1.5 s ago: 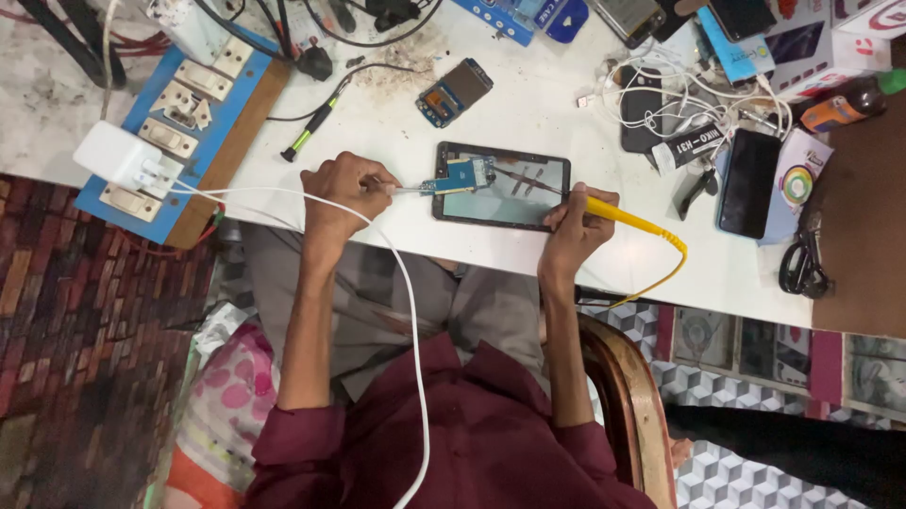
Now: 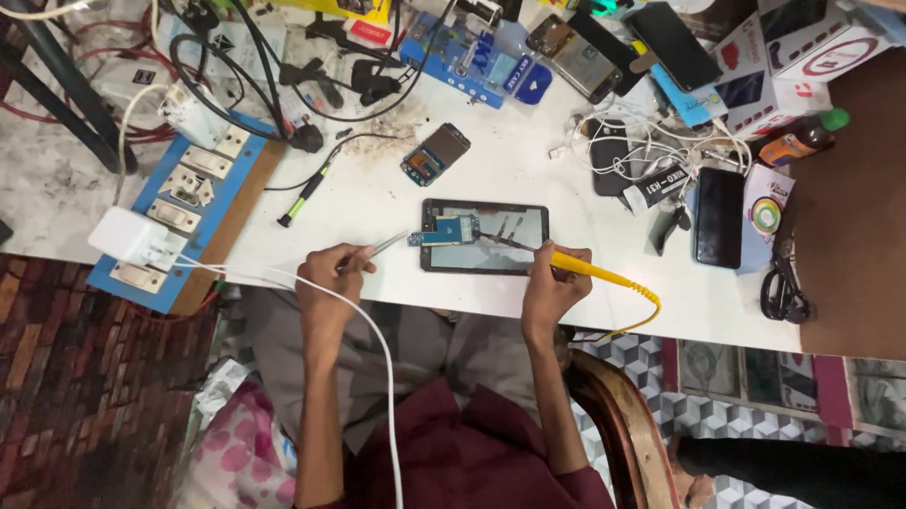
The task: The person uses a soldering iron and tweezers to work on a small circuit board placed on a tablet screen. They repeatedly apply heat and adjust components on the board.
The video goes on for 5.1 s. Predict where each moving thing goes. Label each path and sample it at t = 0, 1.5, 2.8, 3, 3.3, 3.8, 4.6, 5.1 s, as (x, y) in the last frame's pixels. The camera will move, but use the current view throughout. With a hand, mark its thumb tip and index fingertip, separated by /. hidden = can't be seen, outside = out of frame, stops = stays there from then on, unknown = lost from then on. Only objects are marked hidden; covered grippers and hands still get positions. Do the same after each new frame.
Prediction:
left hand: (363, 255)/(367, 258) (378, 251)/(383, 248) stops

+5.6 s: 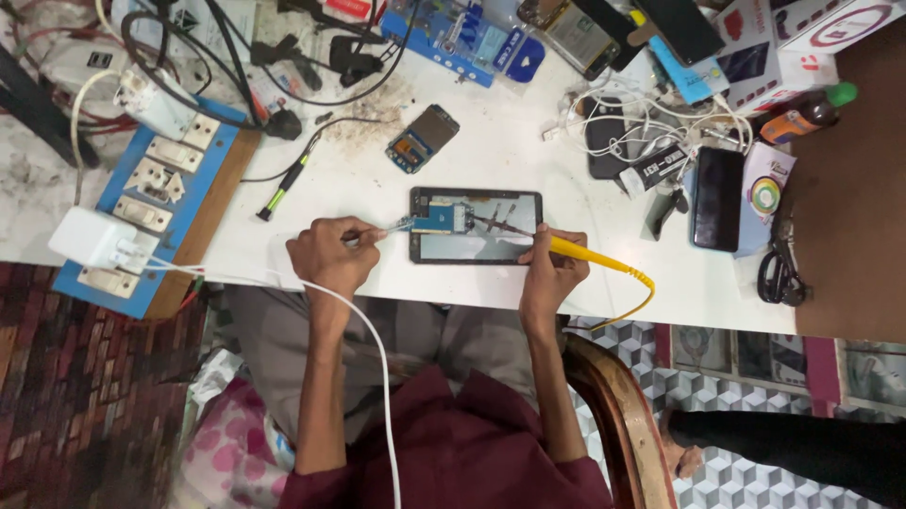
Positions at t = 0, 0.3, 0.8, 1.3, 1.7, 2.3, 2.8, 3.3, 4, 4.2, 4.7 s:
yellow soldering iron: (558, 245) (557, 248) (558, 249) (558, 246) (556, 247) (566, 248) (562, 249) (560, 249) (573, 250) stops
right hand: (544, 225)/(545, 237) (543, 230)/(548, 242) (544, 231)/(549, 242) (544, 229)/(549, 243) (542, 229)/(547, 241) (553, 228)/(553, 239) (546, 229)/(548, 239) (545, 229)/(548, 240) (566, 233)/(558, 241) stops

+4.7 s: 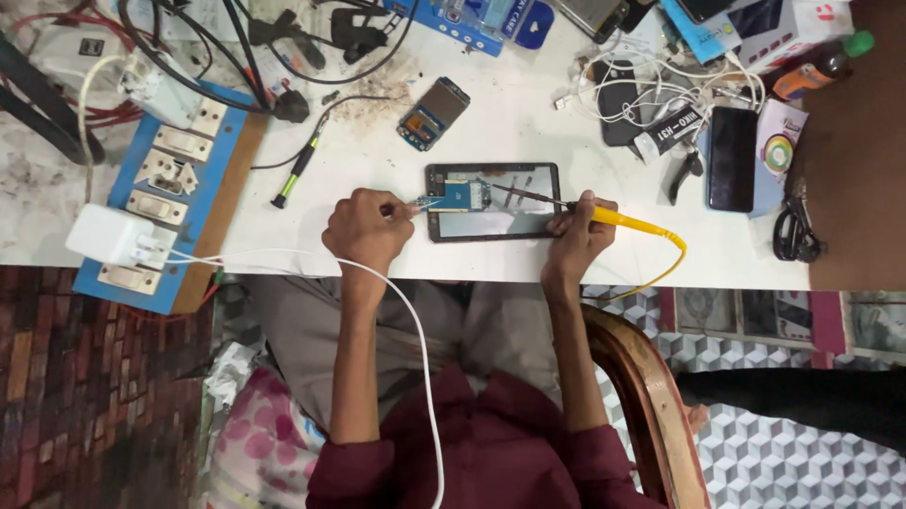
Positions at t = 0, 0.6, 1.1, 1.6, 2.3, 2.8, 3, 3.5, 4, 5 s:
yellow soldering iron: (600, 213) (591, 210) (591, 209) (586, 213) (561, 151) (627, 171) (618, 192) (609, 209) (601, 206) (592, 175)
right hand: (590, 193)/(583, 205) (580, 191)/(576, 204) (578, 191)/(577, 200) (572, 194)/(574, 207) (520, 154)/(546, 158) (619, 149)/(609, 165) (608, 173)/(601, 187) (594, 189)/(595, 207) (587, 187)/(588, 203) (570, 160)/(580, 175)

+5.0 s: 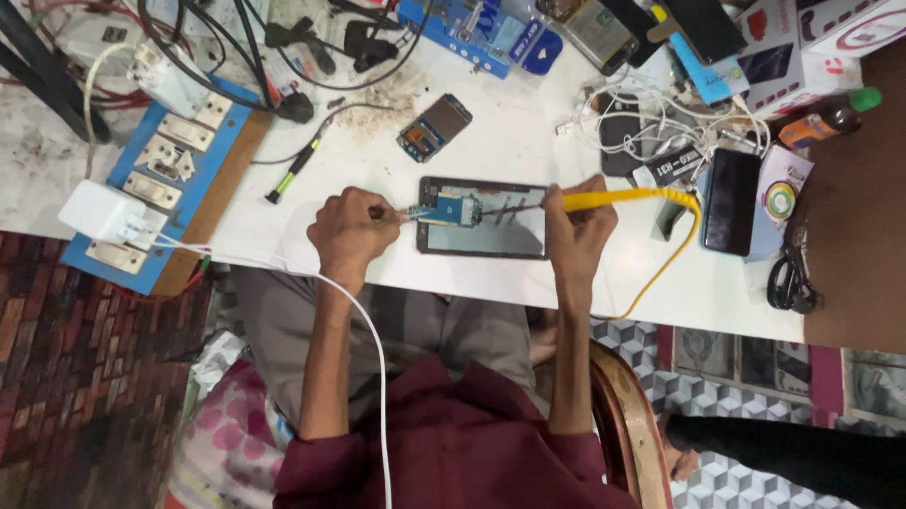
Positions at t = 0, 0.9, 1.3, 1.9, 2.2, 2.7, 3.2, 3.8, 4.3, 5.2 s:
yellow soldering iron: (573, 202) (618, 217) (590, 228) (589, 231) (590, 230) (580, 228) stops
right hand: (553, 185)/(562, 201) (607, 198)/(598, 210) (579, 207)/(579, 225) (575, 208)/(577, 231) (577, 206)/(576, 229) (566, 205)/(566, 223) stops

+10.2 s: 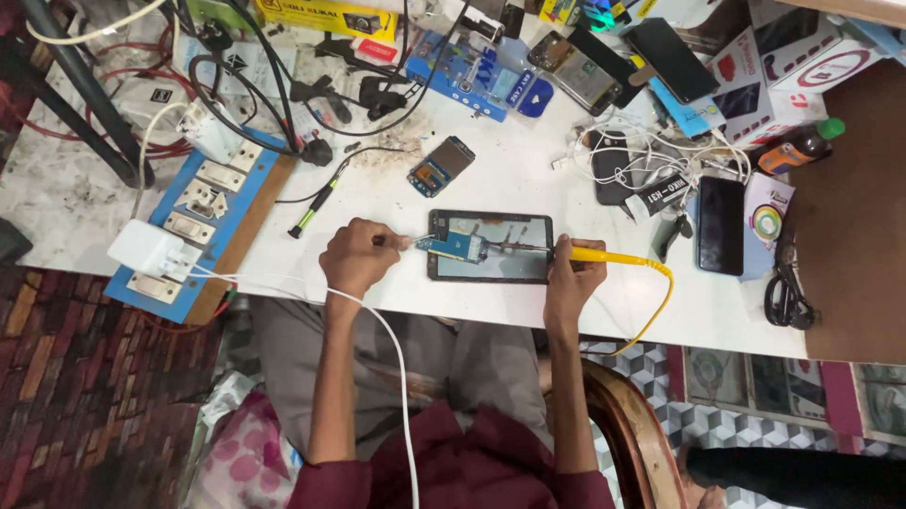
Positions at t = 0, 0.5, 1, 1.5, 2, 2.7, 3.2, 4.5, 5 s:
yellow soldering iron: (579, 253) (578, 252) (580, 254) (586, 257) (579, 256) (583, 264) (584, 268) (569, 275) (583, 272)
metal tweezers: (408, 240) (401, 250) (413, 253) (414, 251) (414, 253) (415, 252) (413, 248) (418, 261) (407, 248)
left hand: (405, 248)/(399, 252) (402, 247)/(392, 261) (414, 259)/(401, 262) (412, 255)/(402, 256) (416, 254)/(403, 259) (413, 252)/(401, 256) (408, 252)/(397, 260) (421, 263)/(420, 277) (398, 248)/(395, 261)
right hand: (564, 235)/(570, 248) (566, 235)/(571, 246) (566, 236)/(573, 248) (572, 238)/(577, 253) (564, 239)/(568, 251) (565, 245)/(578, 261) (575, 245)/(582, 262) (561, 251)/(569, 271) (571, 251)/(578, 265)

